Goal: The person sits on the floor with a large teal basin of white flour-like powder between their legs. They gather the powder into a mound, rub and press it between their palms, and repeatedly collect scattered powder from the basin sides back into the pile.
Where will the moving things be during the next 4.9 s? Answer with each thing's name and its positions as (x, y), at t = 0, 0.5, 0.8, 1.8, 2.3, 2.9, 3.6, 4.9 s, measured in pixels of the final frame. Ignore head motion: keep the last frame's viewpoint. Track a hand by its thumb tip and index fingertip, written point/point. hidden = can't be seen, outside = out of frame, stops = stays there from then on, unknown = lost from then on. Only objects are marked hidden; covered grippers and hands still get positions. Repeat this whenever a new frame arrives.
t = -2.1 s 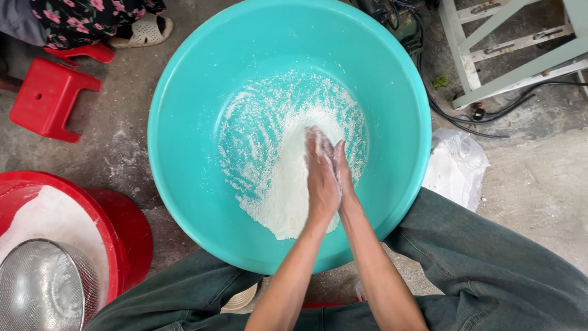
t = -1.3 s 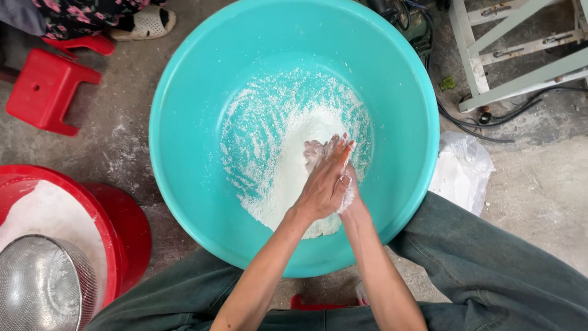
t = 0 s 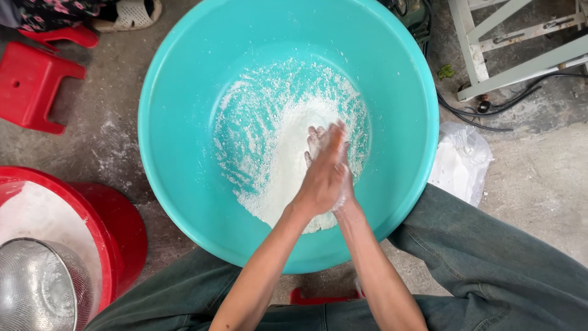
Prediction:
left hand: (346, 167)/(343, 128) (311, 122)/(297, 94) (312, 135)/(301, 102) (321, 137)/(308, 106) (276, 132)/(277, 119) (276, 231)/(278, 210) (312, 145)/(318, 131) (334, 157)/(326, 129)
right hand: (346, 145)/(328, 126) (332, 155)/(312, 137) (337, 142)/(310, 129) (350, 117)/(320, 102) (343, 163)/(353, 149) (341, 218)/(344, 205) (328, 140)/(321, 119) (352, 128)/(319, 121)

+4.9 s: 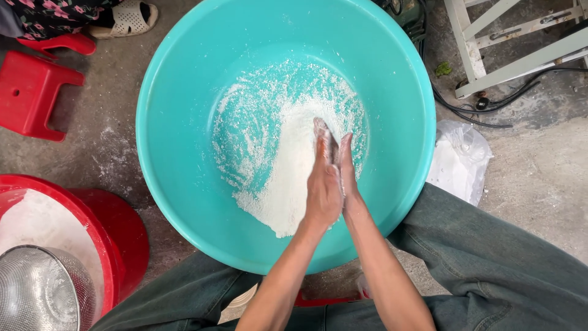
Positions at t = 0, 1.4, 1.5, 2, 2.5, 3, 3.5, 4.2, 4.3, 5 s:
left hand: (330, 168)/(323, 139) (351, 177)/(346, 136) (335, 153)/(327, 117) (300, 132)/(302, 114) (290, 133)/(290, 107) (326, 170)/(328, 125) (320, 154)/(333, 142) (325, 146)/(318, 105) (325, 149)/(316, 109) (357, 155)/(352, 125)
right hand: (349, 137)/(316, 129) (351, 143)/(319, 131) (346, 145)/(319, 130) (338, 159)/(312, 131) (329, 158)/(306, 133) (351, 147)/(318, 127) (338, 141)/(305, 133) (345, 149)/(314, 141) (349, 148)/(316, 141) (398, 117)/(364, 95)

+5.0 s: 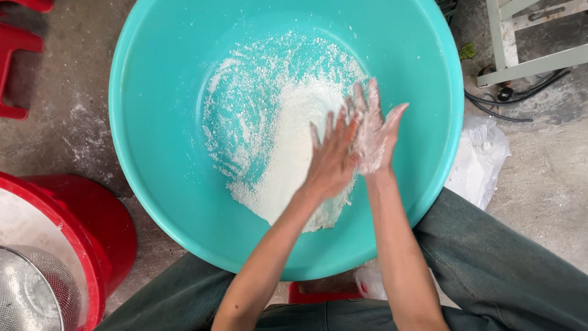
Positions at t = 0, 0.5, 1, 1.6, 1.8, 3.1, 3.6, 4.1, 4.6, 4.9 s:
white flour-like powder: (298, 154) (309, 167) (308, 161) (307, 158) (303, 162) (297, 164) (289, 161) (296, 162) (295, 161) (301, 163)
left hand: (361, 147)/(356, 113) (325, 94)/(335, 83) (272, 195)/(270, 171) (280, 154)/(285, 164) (293, 145)/(303, 144) (351, 165)/(348, 127) (349, 167)/(351, 130) (340, 152)/(346, 138) (355, 170)/(354, 127) (357, 163)/(363, 125)
right hand: (407, 106)/(369, 81) (332, 112)/(329, 92) (344, 179)/(354, 158) (329, 161)/(337, 173) (342, 137)/(327, 146) (353, 132)/(329, 116) (357, 133)/(324, 118) (358, 130)/(318, 118) (347, 135)/(331, 122) (353, 129)/(328, 111)

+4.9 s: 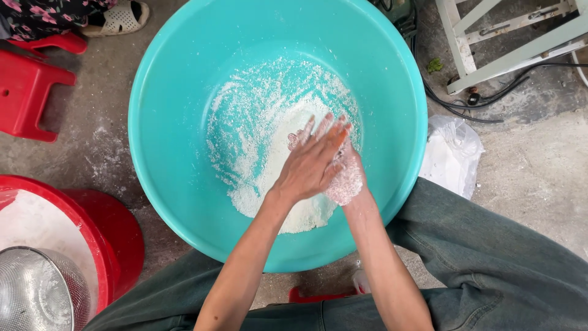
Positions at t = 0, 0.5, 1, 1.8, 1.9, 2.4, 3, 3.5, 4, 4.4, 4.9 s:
white flour-like powder: (292, 165) (288, 164) (283, 161) (280, 158) (286, 165) (286, 168) (291, 166) (293, 177) (296, 171) stops
left hand: (343, 162)/(347, 126) (344, 172)/(340, 129) (338, 169)/(334, 119) (338, 161)/(330, 113) (328, 144)/(320, 98) (330, 160)/(328, 118) (313, 139)/(307, 106) (281, 139)/(266, 117) (257, 200)/(265, 194) (263, 201)/(246, 187) (257, 159)/(266, 162)
right hand: (338, 131)/(315, 116) (340, 131)/(314, 119) (329, 143)/(314, 127) (332, 142)/(317, 123) (326, 143)/(302, 127) (344, 140)/(309, 127) (327, 146)/(296, 143) (388, 114)/(359, 106) (322, 192)/(327, 179) (321, 202)/(323, 177) (330, 146)/(323, 157)

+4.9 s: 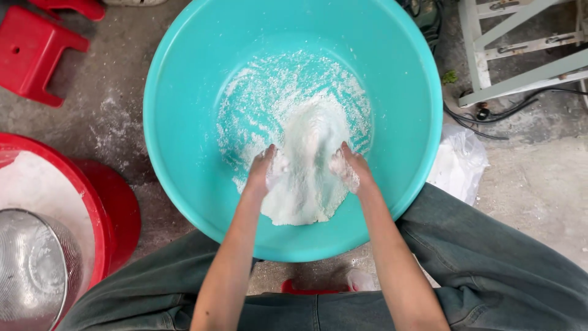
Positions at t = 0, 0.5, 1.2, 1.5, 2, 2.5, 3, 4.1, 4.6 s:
left hand: (272, 147)/(280, 150) (333, 147)/(338, 139) (331, 135)/(333, 109) (351, 160)/(356, 129) (352, 144)/(352, 112) (349, 140)/(352, 110) (343, 152)/(343, 112) (335, 142)/(344, 118) (309, 126)/(308, 98)
right hand: (345, 144)/(336, 154) (354, 138)/(339, 128) (352, 136)/(319, 127) (341, 144)/(332, 130) (340, 141)/(323, 125) (353, 141)/(327, 128) (352, 142)/(325, 129) (364, 140)/(346, 111) (337, 148)/(319, 140)

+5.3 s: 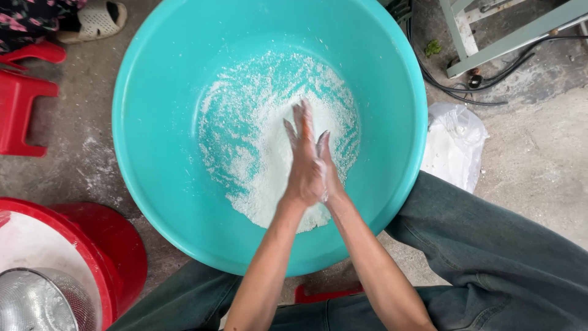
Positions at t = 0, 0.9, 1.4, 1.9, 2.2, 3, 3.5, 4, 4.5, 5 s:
white flour-like powder: (288, 162) (305, 169) (306, 179) (298, 180) (301, 172) (287, 171) (291, 166) (288, 166) stops
left hand: (318, 162)/(302, 104) (304, 142)/(292, 113) (294, 119)/(307, 106) (243, 193)/(242, 181) (280, 217)/(266, 196) (298, 164)/(301, 144) (309, 153)/(298, 124) (308, 146)/(301, 108) (322, 157)/(327, 121) (326, 168)/(328, 125)
right hand: (328, 138)/(307, 130) (359, 92)/(359, 81) (331, 129)/(324, 112) (328, 195)/(337, 184) (331, 216)/(334, 191) (315, 136)/(299, 154) (328, 133)/(300, 126) (328, 133)/(294, 130) (323, 133)/(296, 126) (333, 133)/(309, 121)

